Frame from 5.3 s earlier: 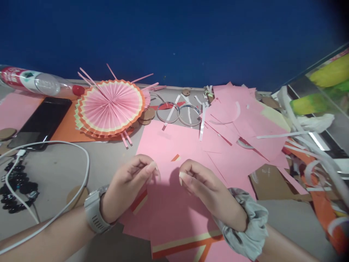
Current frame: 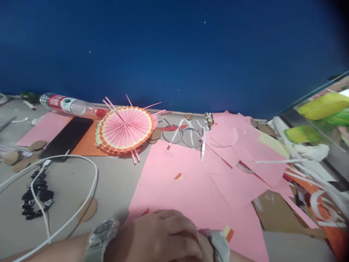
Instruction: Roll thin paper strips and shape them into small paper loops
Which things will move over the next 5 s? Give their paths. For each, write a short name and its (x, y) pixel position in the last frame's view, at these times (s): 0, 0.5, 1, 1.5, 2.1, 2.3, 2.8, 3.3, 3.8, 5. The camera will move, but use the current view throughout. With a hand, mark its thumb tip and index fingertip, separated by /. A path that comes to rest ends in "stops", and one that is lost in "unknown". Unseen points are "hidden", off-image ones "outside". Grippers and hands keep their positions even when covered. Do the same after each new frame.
orange paper strip: hidden hidden (171, 209) (173, 198) (178, 182) (176, 179) stops
left hand: outside (180, 247)/(181, 254) (180, 208)/(177, 226) (179, 208)/(177, 216) (177, 197)/(179, 205) (176, 194)/(182, 200) (175, 191)/(177, 203) (176, 191)/(181, 199) (175, 191)/(178, 201) (171, 193)/(177, 200)

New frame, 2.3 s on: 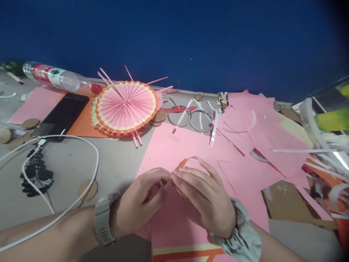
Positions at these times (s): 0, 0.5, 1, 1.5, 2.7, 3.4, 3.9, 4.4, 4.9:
left hand: (180, 180)/(187, 187) (180, 177)/(181, 189) (180, 177)/(186, 185) (179, 177)/(183, 187) (175, 178)/(182, 185) (177, 176)/(184, 184) (178, 175)/(181, 186) (177, 177)/(183, 185) (179, 178)/(186, 184)

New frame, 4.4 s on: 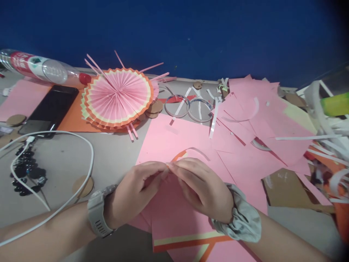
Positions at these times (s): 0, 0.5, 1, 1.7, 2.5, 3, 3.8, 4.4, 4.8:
left hand: (174, 169)/(181, 177) (176, 170)/(184, 176) (175, 169)/(181, 178) (170, 173)/(177, 179) (171, 174)/(177, 181) (174, 176)/(182, 181) (173, 179)/(184, 182) (170, 179)/(184, 178) (175, 183)/(184, 188)
right hand: (195, 178)/(175, 163) (196, 178)/(176, 164) (197, 178)/(176, 163) (197, 178)/(177, 163) (196, 177)/(178, 166) (189, 176)/(180, 169) (191, 175)/(181, 173) (196, 181)/(190, 165) (190, 177)/(185, 173)

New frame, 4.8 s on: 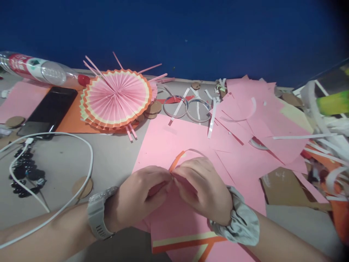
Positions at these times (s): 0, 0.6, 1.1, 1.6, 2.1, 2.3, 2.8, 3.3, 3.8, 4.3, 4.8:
orange paper strip: (177, 159) (180, 162) (197, 156) outside (278, 153) (220, 192) (205, 220) (193, 198) (212, 212) (214, 245) (211, 245)
white tape backing strip: hidden hidden (167, 161) hidden (212, 115) hidden hidden hidden hidden hidden hidden
pink sheet with orange and yellow border: (143, 225) (143, 225) (143, 225) (143, 225) (143, 225) (143, 225) (143, 225) (143, 225) (143, 225) (143, 225) (156, 210)
left hand: (174, 183)/(183, 188) (182, 190)/(185, 182) (165, 160)/(171, 170) unknown
right hand: (189, 176)/(183, 173) (191, 178)/(186, 180) (226, 149)/(222, 154) outside outside/(340, 159) (266, 201)/(260, 201) (233, 202)/(219, 184) (233, 205)/(227, 211) (253, 205)/(231, 205) (258, 227)/(227, 203) (237, 239)/outside

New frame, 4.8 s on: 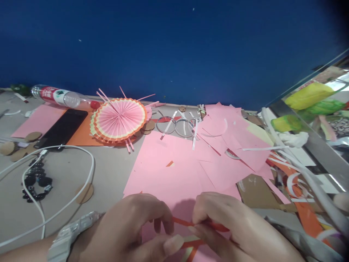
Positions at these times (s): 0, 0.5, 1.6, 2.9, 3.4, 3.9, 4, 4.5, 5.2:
orange paper strip: (188, 223) (191, 203) (167, 186) (166, 185) (175, 184) (179, 186) (179, 184) (183, 191) (187, 214)
pink sheet with orange and yellow border: (177, 203) (191, 212) (199, 214) (198, 214) (198, 214) (189, 204) (191, 206) (191, 206) (207, 225)
pink sheet with orange and yellow border: (148, 212) (158, 204) (163, 218) (163, 215) (165, 212) (161, 186) (158, 184) (157, 186) (139, 176)
pink sheet with orange and yellow border: (206, 255) (206, 255) (206, 255) (206, 255) (206, 255) (155, 240) (153, 239) (158, 241) (164, 217)
left hand: (185, 233)/(181, 229) outside/(183, 217) (184, 257)/(193, 216) (181, 228)/(183, 213) (175, 216)/(180, 184) (164, 193)/(157, 159) (160, 194)/(150, 160) (166, 211)/(163, 168) (178, 240)/(187, 194)
right hand: (206, 219)/(215, 235) (208, 199)/(216, 211) (180, 181)/(186, 188) (177, 179)/(185, 185) (187, 178)/(193, 186) (192, 179)/(195, 187) (193, 179)/(195, 187) (198, 186)/(201, 192) (205, 207)/(204, 210)

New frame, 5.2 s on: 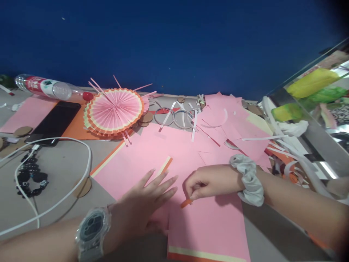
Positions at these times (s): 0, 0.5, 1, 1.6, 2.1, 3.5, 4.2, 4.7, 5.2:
orange paper strip: (187, 203) (180, 184) (176, 182) stops
left hand: (178, 227)/(186, 184) (193, 247)/(191, 201) (186, 234)/(190, 203) (185, 232)/(190, 201) (186, 232)/(190, 202) (188, 237)/(182, 191) (187, 232)/(181, 188) (182, 228)/(184, 193) (181, 211)/(182, 180)
right hand: (204, 195)/(203, 199) (194, 180)/(198, 186) (188, 177)/(195, 181) (188, 177)/(195, 181) (187, 177)/(195, 182) (189, 177)/(196, 183) stops

